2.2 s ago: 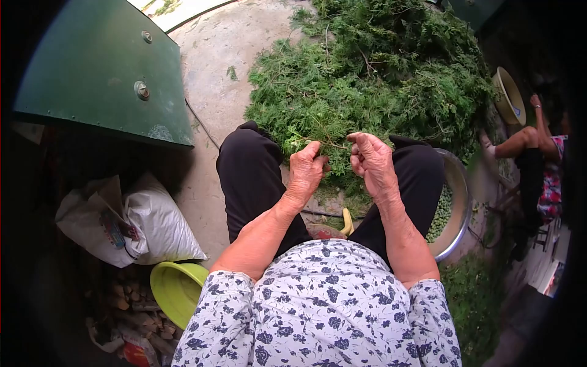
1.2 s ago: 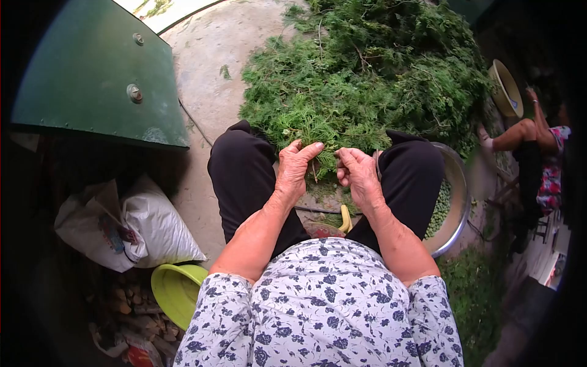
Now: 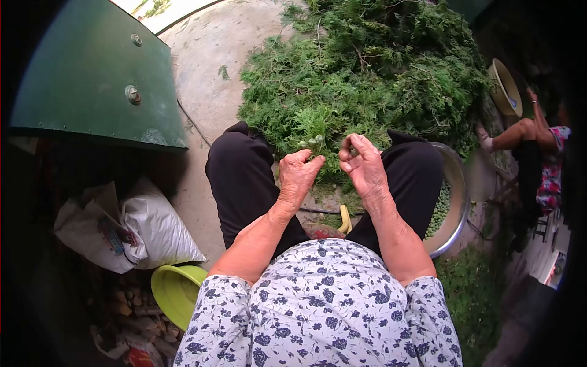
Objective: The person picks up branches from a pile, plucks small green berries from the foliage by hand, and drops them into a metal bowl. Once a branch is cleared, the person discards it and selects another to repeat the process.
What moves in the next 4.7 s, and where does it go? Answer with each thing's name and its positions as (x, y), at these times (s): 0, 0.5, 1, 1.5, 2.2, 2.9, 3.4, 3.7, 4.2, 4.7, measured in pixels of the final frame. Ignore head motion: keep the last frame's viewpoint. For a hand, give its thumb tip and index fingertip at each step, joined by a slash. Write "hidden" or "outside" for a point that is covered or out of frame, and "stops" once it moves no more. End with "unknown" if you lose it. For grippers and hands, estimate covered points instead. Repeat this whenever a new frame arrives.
small green cypress sprig: (319, 142) (328, 145) (334, 152) (329, 151) (328, 151) (332, 155) (311, 142) (314, 141) (306, 144) (318, 155)
left hand: (320, 160)/(306, 168) (330, 156)/(329, 156) (335, 161)/(335, 156) (323, 160)/(311, 168) (325, 158)/(321, 164) (326, 163)/(323, 160) (295, 136)/(307, 136) (294, 135)/(304, 134) (297, 139)/(307, 138) (292, 133)/(325, 144)
right hand: (356, 134)/(351, 139) (342, 141)/(342, 144) (359, 136)/(353, 145) (370, 125)/(364, 129) (354, 132)/(348, 137) (365, 129)/(353, 131) (465, 179)/(465, 171) (464, 191)/(468, 182) (310, 176)/(304, 139) (316, 153)/(318, 141)

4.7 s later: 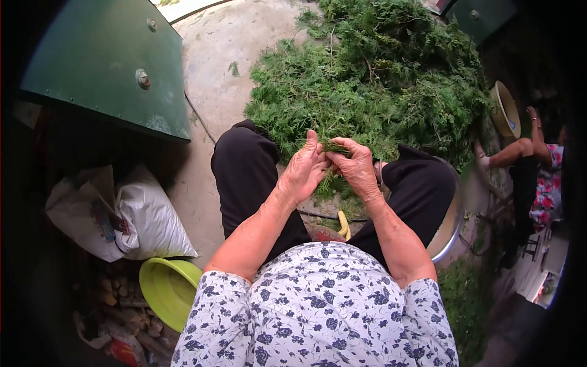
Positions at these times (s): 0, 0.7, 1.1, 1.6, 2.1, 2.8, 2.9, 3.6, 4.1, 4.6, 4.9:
small green cypress sprig: (330, 156) (339, 214) hidden hidden hidden hidden hidden hidden hidden hidden hidden
thin leafy cypress twig: hidden hidden hidden hidden hidden (328, 117) (328, 114) (311, 64) (317, 45) (331, 57) (322, 53)
left hand: (309, 132)/(337, 146) (250, 51)/(258, 54) (239, 40)/(245, 42) (247, 36)/(254, 38) (256, 34)/(262, 37) (263, 34)/(268, 36) (264, 33)/(270, 36) (302, 46)/(302, 48) (318, 48)/(319, 53) (331, 59)/(332, 58) (323, 46)/(324, 50)
right hand: (329, 154)/(331, 143) (338, 202)/(350, 197) outside (314, 112)/(317, 110) (337, 94)/(339, 96) (340, 117)/(341, 117) (333, 118)/(336, 116) (326, 87)/(328, 85) (337, 54)/(337, 51) (341, 52)/(338, 55) (352, 55)/(345, 55)

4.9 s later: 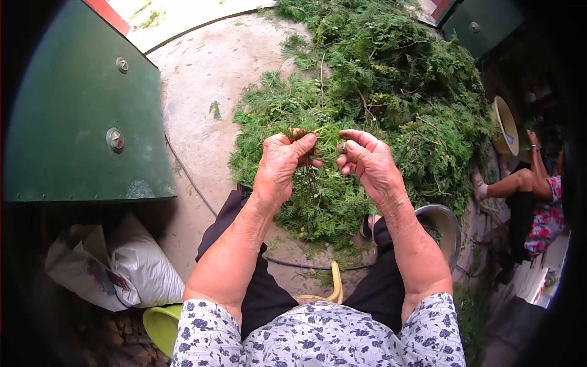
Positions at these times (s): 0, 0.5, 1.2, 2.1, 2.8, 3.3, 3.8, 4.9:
thin leafy cypress twig: (312, 151) (302, 147) (280, 134) hidden hidden hidden hidden hidden
left hand: (312, 135)/(314, 139) (280, 122)/(285, 125) (252, 124)/(244, 120) (216, 120)/(216, 117) (231, 119)/(233, 115) (246, 116)/(247, 113) (222, 117)/(224, 114) (228, 117)/(230, 114)
right hand: (351, 141)/(341, 136) (437, 194)/(438, 189) (340, 180)/(337, 183) (318, 133)/(318, 128) (314, 180)/(315, 174) (326, 193)/(331, 189) (333, 236)/(335, 237) (333, 180)/(335, 178)

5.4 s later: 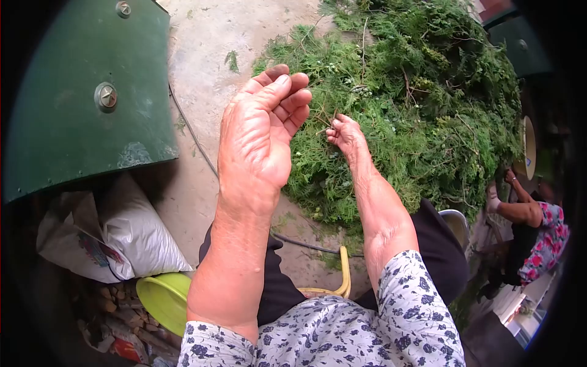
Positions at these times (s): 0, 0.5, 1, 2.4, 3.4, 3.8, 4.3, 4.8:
long forked cypress branch: (330, 127) (367, 158) (438, 210) (483, 177) (469, 164) (455, 159) (450, 150) (441, 169)
left hand: (281, 77)/(282, 71) (277, 79)/(277, 73) (304, 90)/(302, 80) (411, 108)/(423, 148) (443, 138)/(416, 101) (373, 70)/(360, 70) (401, 116)/(395, 124) (429, 157)/(421, 161)
right hand: (336, 120)/(335, 115) (363, 155)/(364, 155) (476, 171)/(470, 170) (528, 165)/(520, 148) (504, 161)/(492, 152) (476, 156)/(462, 154) (490, 146)/(476, 136) (477, 142)/(465, 132)

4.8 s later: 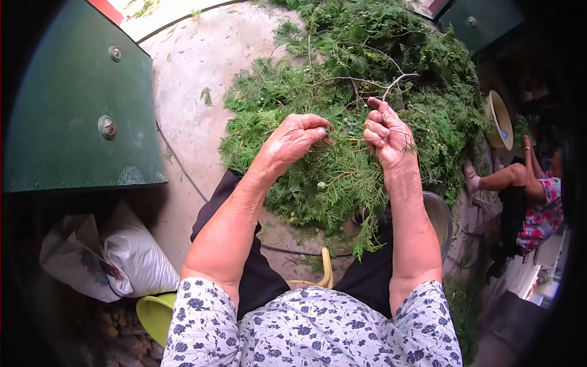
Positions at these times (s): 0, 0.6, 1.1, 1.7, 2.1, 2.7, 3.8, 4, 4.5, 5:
long forked cypress branch: (353, 133) (339, 144) (292, 117) (285, 114) (282, 112) (287, 109) (302, 101) (303, 106) (269, 108) (275, 107)
left hand: (330, 123)/(334, 132) (366, 186)/(363, 167) (321, 112)/(313, 103) (326, 117)/(305, 96) (325, 114)/(298, 90) (311, 103)/(295, 89) (314, 108)/(309, 94) (319, 110)/(311, 97) (263, 89)/(273, 88) (259, 85)/(272, 86)
right hand: (385, 104)/(372, 101) (351, 103)/(334, 104) (384, 98)/(376, 99) (327, 140)/(332, 125) (339, 130)/(337, 118) (341, 127)/(340, 125) (348, 118)/(343, 115) (353, 119)/(347, 117) (387, 100)/(376, 102) (340, 126)/(332, 127)

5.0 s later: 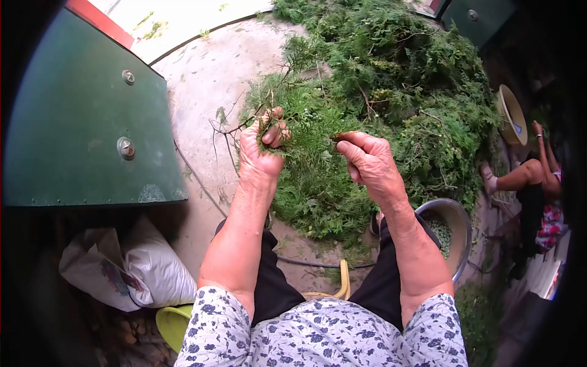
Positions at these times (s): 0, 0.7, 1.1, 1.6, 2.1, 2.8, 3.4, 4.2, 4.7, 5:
long forked cypress branch: (280, 128) (269, 127) (272, 132) (266, 128) (304, 131) (320, 132) (305, 125) (310, 129) (318, 128) (320, 139)
handful of small green berries: hidden (367, 139) (339, 147) (372, 135) (368, 142) (362, 139) (357, 136) (368, 130) hidden hidden
left hand: (263, 109)/(275, 108) (253, 112)/(259, 110) (262, 112)/(268, 109) (267, 112)/(261, 104) (322, 141)/(315, 121) (342, 141)/(329, 120) (312, 123)/(315, 121) (319, 127)/(321, 124) (320, 129)/(324, 129) (325, 138)/(325, 141)
right hand: (341, 143)/(334, 144) (371, 120)/(368, 116) (322, 150)/(324, 141) (378, 110)/(370, 114) (365, 110)/(359, 110) (337, 128)/(337, 130) (332, 132)/(333, 123) (374, 104)/(368, 109) (335, 128)/(333, 129) (349, 136)/(353, 131)

